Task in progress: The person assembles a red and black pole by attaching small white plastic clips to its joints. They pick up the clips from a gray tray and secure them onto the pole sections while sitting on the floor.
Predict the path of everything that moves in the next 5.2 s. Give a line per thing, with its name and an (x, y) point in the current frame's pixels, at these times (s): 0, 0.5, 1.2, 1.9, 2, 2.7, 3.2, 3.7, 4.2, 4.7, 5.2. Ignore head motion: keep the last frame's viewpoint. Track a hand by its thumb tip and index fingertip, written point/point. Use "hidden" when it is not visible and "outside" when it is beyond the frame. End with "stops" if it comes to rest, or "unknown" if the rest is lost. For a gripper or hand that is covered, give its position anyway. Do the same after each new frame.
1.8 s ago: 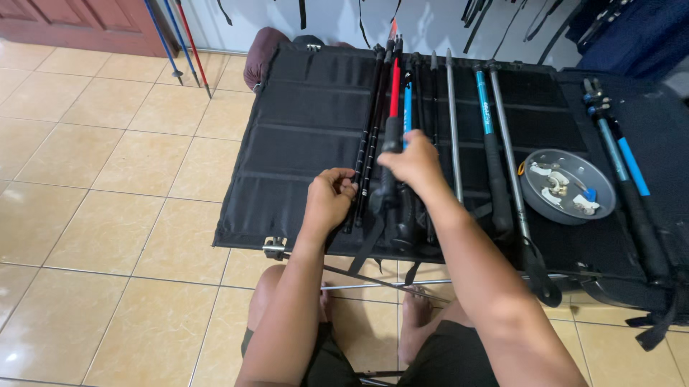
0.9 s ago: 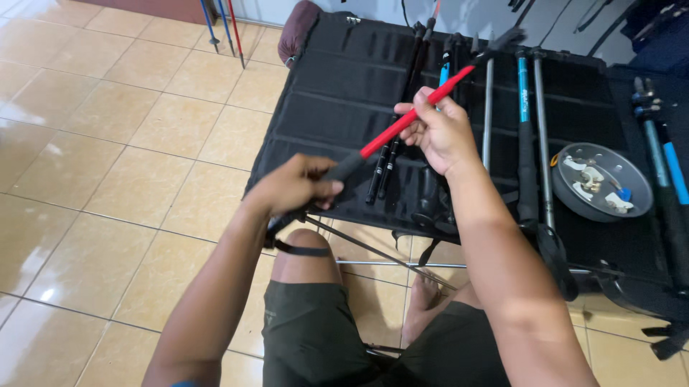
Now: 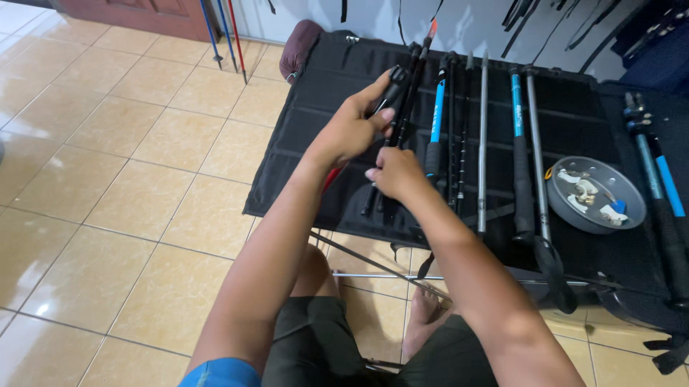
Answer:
red pole section with black handle: (331, 177) (272, 231) (285, 223) (294, 233) (293, 236) (296, 229) (292, 227) (297, 234) (358, 269) (385, 262) (376, 251)
black pole section with clamp end: (399, 129) (414, 112) (534, 124) (533, 107) (530, 111) (515, 134) (475, 147) (456, 156) (486, 145) (480, 124) (460, 119)
left hand: (391, 111)/(395, 71) (388, 152)/(392, 132) (403, 182)/(412, 167) (409, 178)/(416, 162) (406, 181)/(413, 166) (411, 185)/(418, 168) (405, 183)/(412, 166) (412, 185)/(418, 167) (444, 188)/(437, 177) (440, 173)/(429, 164) (421, 170)/(421, 170)
right hand: (370, 173)/(379, 167) (400, 153)/(410, 146) (484, 147)/(486, 142) (450, 158)/(449, 150) (489, 143)/(481, 137) (468, 158)/(465, 157) (478, 155)/(478, 146) (470, 157)/(470, 146) (469, 153)/(467, 138) (495, 160)/(500, 146) (625, 204)/(612, 194)

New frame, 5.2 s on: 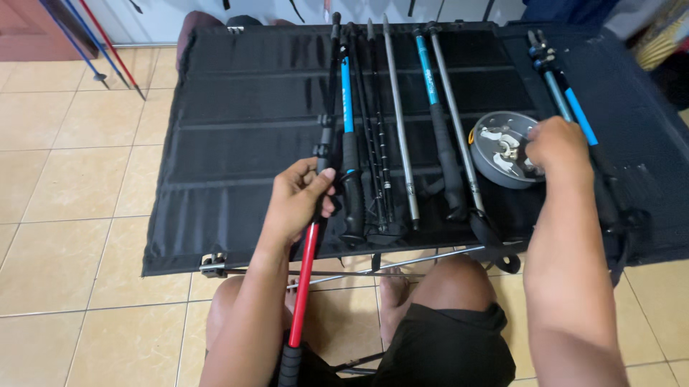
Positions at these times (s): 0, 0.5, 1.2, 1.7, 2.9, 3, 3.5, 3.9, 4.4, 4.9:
red pole section with black handle: (306, 274) (305, 275) (303, 274) (303, 273) (304, 278) (304, 279) (302, 282) (301, 284) (300, 281) (292, 244)
black pole section with clamp end: (325, 127) (324, 127) (322, 126) (321, 126) (323, 127) (325, 125) (330, 126) (337, 132) (333, 132) (301, 92)
white plastic lever clip: hidden hidden hidden hidden (506, 110) (493, 107) (366, 142) (366, 152) (368, 158) (365, 150)
left hand: (331, 171)/(332, 170) (330, 170)/(329, 169) (327, 167)/(325, 163) (322, 164)/(325, 162) (323, 167)/(323, 170) (327, 168)/(327, 169) (322, 171)/(322, 153) (324, 171)/(331, 162) (317, 172)/(330, 174) (295, 129)/(309, 135)
right hand: (541, 147)/(529, 139) (503, 142)/(508, 141) (504, 155)/(498, 151) (506, 143)/(501, 140) (495, 115)/(500, 105) (483, 114)/(485, 102) (354, 147)/(358, 134) (366, 145)/(363, 135) (370, 145)/(367, 123) (372, 148)/(371, 132)

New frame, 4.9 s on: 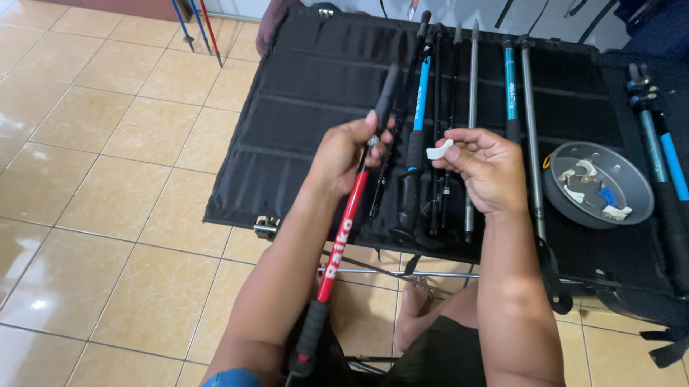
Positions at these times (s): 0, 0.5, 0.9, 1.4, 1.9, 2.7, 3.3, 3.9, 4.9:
red pole section with black handle: (346, 226) (352, 256) (356, 264) (361, 264) (364, 271) (361, 272) (360, 259) (356, 255) (351, 256)
black pole section with clamp end: (391, 81) (407, 107) (417, 123) (427, 130) (436, 131) (429, 129) (431, 127) (422, 125) (413, 125)
white plastic lever clip: (438, 151) (446, 139) (447, 137) (442, 142) (429, 148) (414, 154) (416, 148) (406, 146) (389, 146)
left hand: (376, 115)/(387, 124) (399, 150)/(398, 150) (413, 174)/(401, 155) (412, 175)/(406, 158) (425, 182)/(416, 163) (415, 175)/(406, 145) (412, 149)/(404, 151) (399, 148)/(398, 149) (391, 148)/(393, 149)
right hand: (446, 150)/(449, 134) (459, 142)/(464, 132) (461, 137)/(461, 126) (453, 144)/(457, 135) (438, 151)/(442, 140) (424, 152)/(429, 145) (559, 161)/(563, 152) (583, 182)/(581, 179) (415, 159)/(418, 146)

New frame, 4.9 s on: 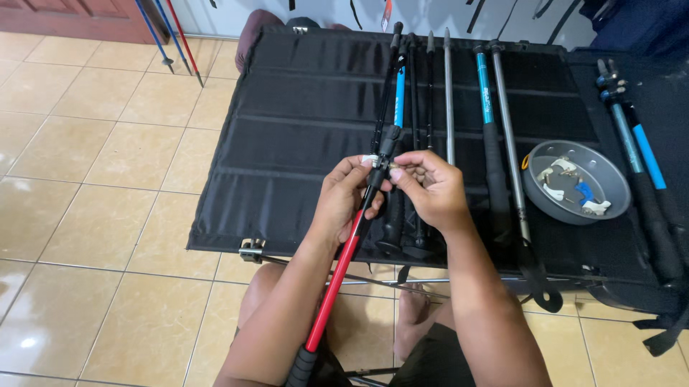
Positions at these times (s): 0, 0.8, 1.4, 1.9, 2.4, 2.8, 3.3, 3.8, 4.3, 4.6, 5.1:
right hand: (396, 171)/(397, 158) (390, 172)/(391, 163) (391, 171)/(390, 164) (391, 172)/(392, 166) (383, 181)/(386, 166) (392, 169)/(392, 161) (386, 174)/(391, 160) (388, 175)/(392, 166) (393, 168)/(390, 178) (390, 171)/(392, 169) (395, 166)/(389, 177)

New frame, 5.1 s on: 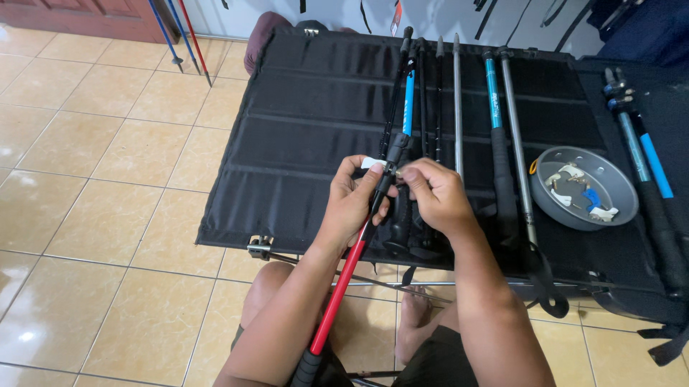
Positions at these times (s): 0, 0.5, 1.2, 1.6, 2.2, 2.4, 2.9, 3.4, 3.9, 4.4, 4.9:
right hand: (405, 167)/(398, 179) (398, 178)/(401, 165) (395, 178)/(400, 165) (400, 175)/(399, 172) (408, 165)/(402, 180) (400, 174)/(402, 173) (407, 167)/(402, 182) (399, 179)/(403, 170) (400, 176)/(402, 173) (402, 178)/(402, 174) (406, 171)/(400, 189)

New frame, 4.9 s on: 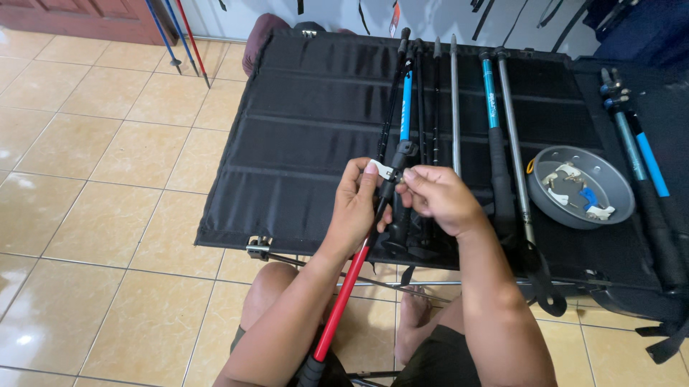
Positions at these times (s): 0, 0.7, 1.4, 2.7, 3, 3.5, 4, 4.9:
red pole section with black handle: (349, 282) (348, 282) (347, 283) (359, 303) (355, 302) (320, 281) (312, 285) (327, 336)
black pole section with clamp end: (404, 151) (402, 150) (399, 150) (423, 155) (414, 153) (355, 141) (344, 150) (395, 217)
thin black pole section with tip: (386, 125) (386, 125) (386, 125) (386, 125) (386, 125) (386, 125) (382, 119) (442, 104)
white plastic lever clip: (382, 170) (379, 169) (379, 170) (396, 179) (396, 181) (342, 166) (331, 176) hidden
small metal thumb nut: (401, 178) (399, 178) (396, 178) (415, 188) (408, 185) hidden hidden hidden
left hand: (368, 165)/(379, 166) (366, 164)/(377, 166) (365, 166)/(374, 167) (386, 170)/(421, 206) (387, 176)/(410, 205) (357, 168)/(356, 161) (350, 166)/(350, 175) (405, 243)/(411, 212)
right hand: (405, 171)/(399, 189) (404, 173)/(397, 189) (400, 178)/(398, 180) (421, 186)/(385, 167) (410, 187)/(393, 179) (424, 158)/(427, 151) (366, 168)/(386, 140) (436, 152)/(438, 133)

